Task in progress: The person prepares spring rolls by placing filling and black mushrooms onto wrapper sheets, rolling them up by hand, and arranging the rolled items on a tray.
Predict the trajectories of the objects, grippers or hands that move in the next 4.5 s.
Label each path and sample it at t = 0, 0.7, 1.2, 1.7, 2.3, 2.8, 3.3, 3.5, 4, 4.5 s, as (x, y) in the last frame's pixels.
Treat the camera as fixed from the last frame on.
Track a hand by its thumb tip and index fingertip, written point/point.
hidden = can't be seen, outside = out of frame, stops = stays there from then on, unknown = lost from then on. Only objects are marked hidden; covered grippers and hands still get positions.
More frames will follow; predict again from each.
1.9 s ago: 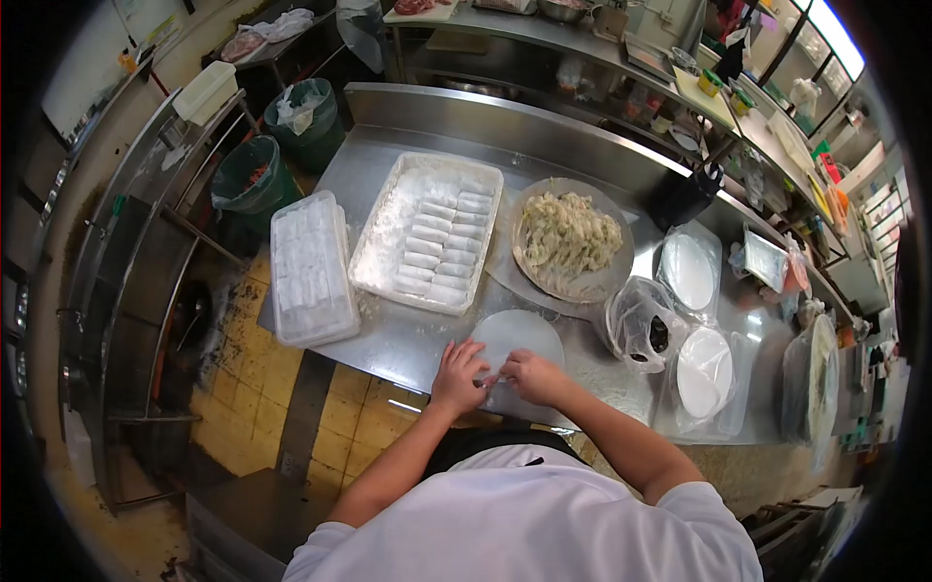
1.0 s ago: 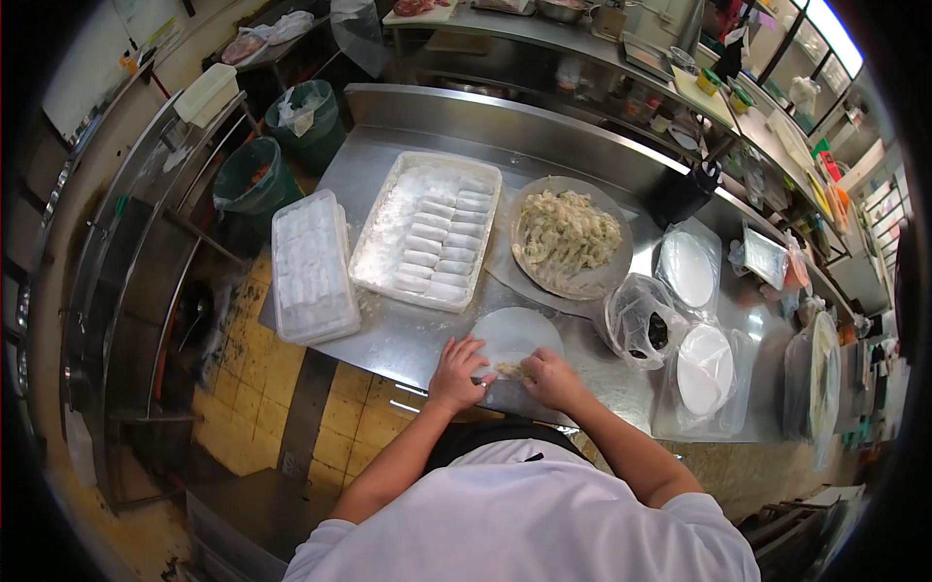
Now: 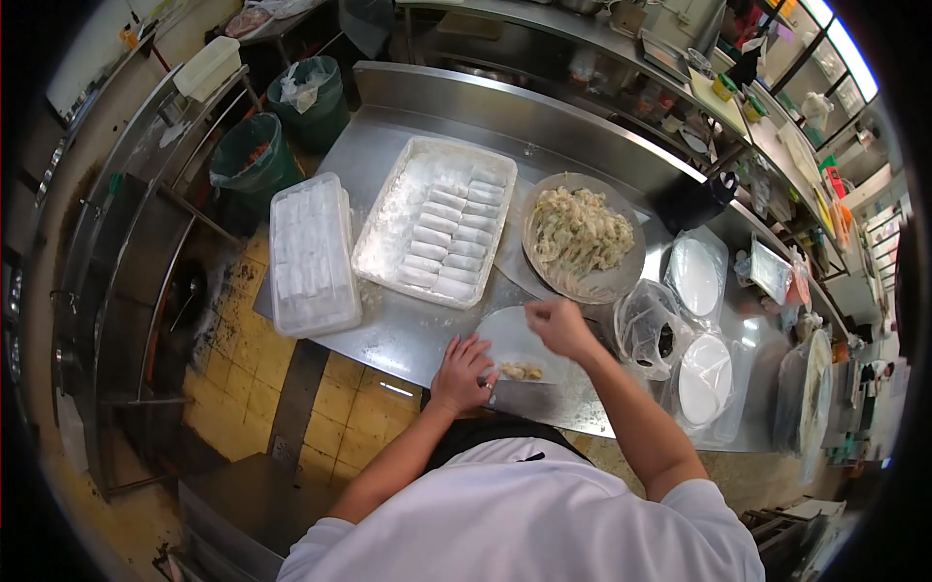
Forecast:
round white spring roll wrapper: (517, 346) (522, 344) (521, 346) (525, 347) (553, 359) (551, 358) stops
black mushroom piece: hidden hidden hidden hidden hidden hidden (653, 376) (561, 382) (538, 379) (540, 379)
left hand: (492, 375)/(488, 366) (493, 376)/(489, 366) (491, 375)/(490, 365) (493, 376)/(491, 366) (518, 383)/(518, 373) (517, 383)/(517, 372) (516, 383)/(516, 373) (516, 383)/(516, 373) (515, 382)/(516, 371) (512, 361)/(505, 345)
right hand: (529, 315)/(528, 317) (515, 374)/(515, 371) (547, 329)/(568, 289) (569, 373)/(583, 344) (664, 347)/(664, 340) (658, 340)/(656, 340) (649, 381)/(648, 372) (563, 389)/(562, 376) (552, 386)/(551, 378) (575, 377)/(578, 375)

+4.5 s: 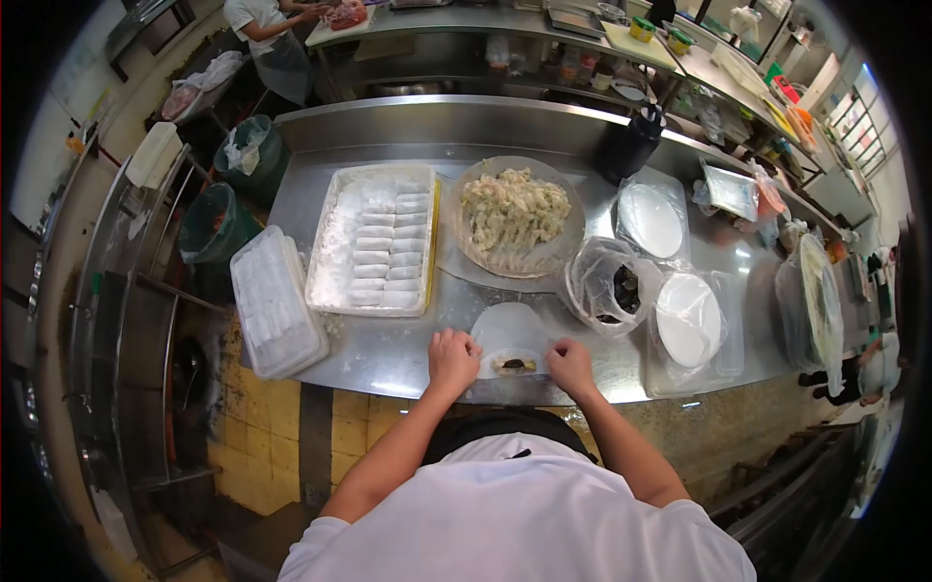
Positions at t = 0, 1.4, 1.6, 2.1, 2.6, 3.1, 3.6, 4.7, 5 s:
round white spring roll wrapper: (510, 342) (508, 343) (502, 348) (503, 348) (504, 356) (504, 367) (506, 356) (506, 352) (510, 363)
left hand: (477, 353)/(467, 340) (503, 383)/(506, 367) (492, 385)/(496, 361) (486, 381)/(492, 355) (492, 409)/(502, 365) (498, 398)/(504, 381) (501, 369)/(502, 364) (498, 372)/(505, 351) (496, 379)/(504, 359)
right hand: (546, 352)/(550, 350) (520, 377)/(523, 371) (513, 380)/(513, 375) (514, 379)/(513, 374) (528, 398)/(522, 368) (516, 398)/(513, 383) (514, 389)/(511, 374) (515, 359)/(519, 333) (530, 298)/(534, 262)

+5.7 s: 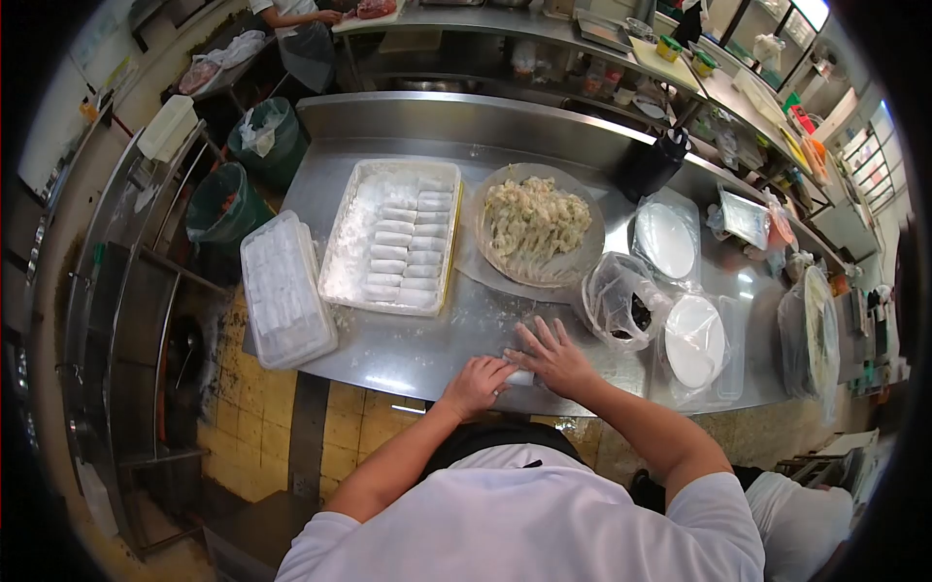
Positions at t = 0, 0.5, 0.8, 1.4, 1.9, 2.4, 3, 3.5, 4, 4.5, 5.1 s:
round white spring roll wrapper: (518, 375) (516, 371) (511, 367) (507, 356) (463, 289) (405, 179) (435, 191) stops
left hand: (507, 388)/(516, 367) (507, 384)/(515, 365) (506, 376)/(514, 357) (485, 360)/(482, 340) (450, 364)/(438, 345) (447, 365)/(436, 345) (447, 364)/(437, 343) (452, 366)/(441, 343) (516, 385)/(515, 361) (556, 387)/(559, 364) (568, 390)/(577, 367)
right hand: (535, 366)/(509, 349) (530, 395)/(523, 373) (522, 380)/(520, 364) (516, 372)/(511, 340) (464, 307)/(456, 296) (403, 190)/(398, 176) (420, 216)/(418, 207) (516, 374)/(514, 363) (555, 388)/(555, 378) (645, 391)/(647, 388) (674, 380)/(678, 382)

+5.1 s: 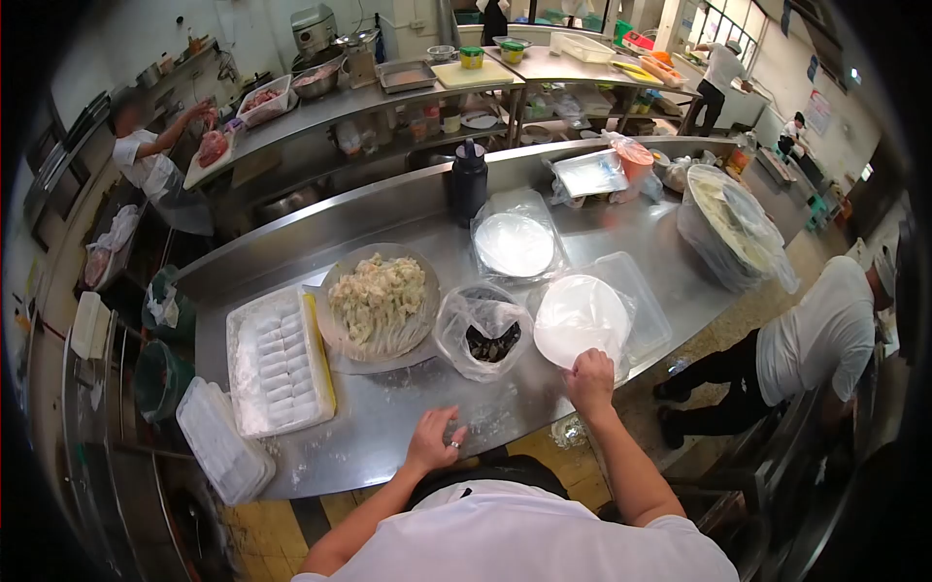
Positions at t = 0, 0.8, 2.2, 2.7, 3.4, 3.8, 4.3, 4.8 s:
round white spring roll wrapper: (581, 322) (467, 417) (397, 412) stops
portion of pale vegetable filling: hidden hidden hidden hidden (343, 340) (350, 350) (398, 437) (398, 436)
left hand: (462, 431)/(457, 409) (429, 443)/(440, 429) (391, 447)/(388, 437) (390, 447)/(386, 438) (390, 448)/(385, 438) (390, 448)/(382, 438) (390, 449)/(378, 444) (389, 450)/(377, 445)
right hand: (570, 369)/(575, 369) (450, 445)/(448, 438) (429, 414)/(429, 391) (357, 338)/(357, 329) (341, 345)/(347, 345) (343, 345)/(346, 351) (398, 438)/(400, 435) (410, 434)/(404, 433)

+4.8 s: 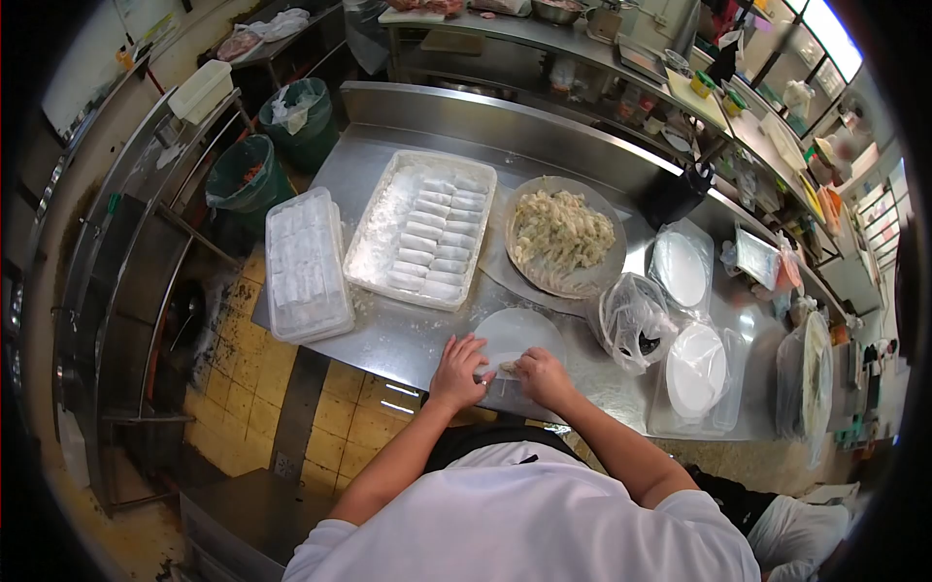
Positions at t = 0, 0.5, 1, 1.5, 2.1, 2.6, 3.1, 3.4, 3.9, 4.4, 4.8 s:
right hand: (522, 373)/(516, 368) (517, 382)/(517, 359) (511, 394)/(511, 386) (519, 373)/(523, 367) (515, 381)/(516, 367) (531, 379)/(532, 368) (536, 374)/(534, 368) (547, 374)/(543, 367) (650, 380)/(650, 373) (672, 310)/(662, 294) (640, 348)/(640, 345)

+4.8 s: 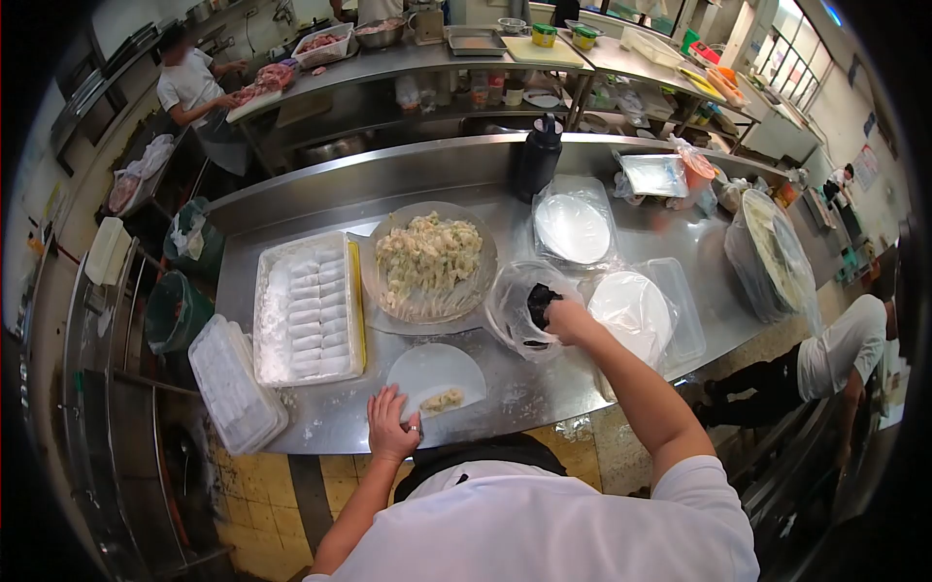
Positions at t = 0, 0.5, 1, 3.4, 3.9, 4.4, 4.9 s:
left hand: (414, 418)/(403, 397) (414, 417)/(404, 397) (415, 418)/(404, 398) (415, 418)/(405, 400) (412, 416)/(396, 397) (291, 468)/(406, 450) unknown
right hand: (553, 329)/(554, 325) (547, 333)/(551, 326) (546, 328)/(543, 323) (515, 324)/(513, 319) (518, 315)/(524, 316) (517, 333)/(544, 289) (532, 330)/(550, 288)

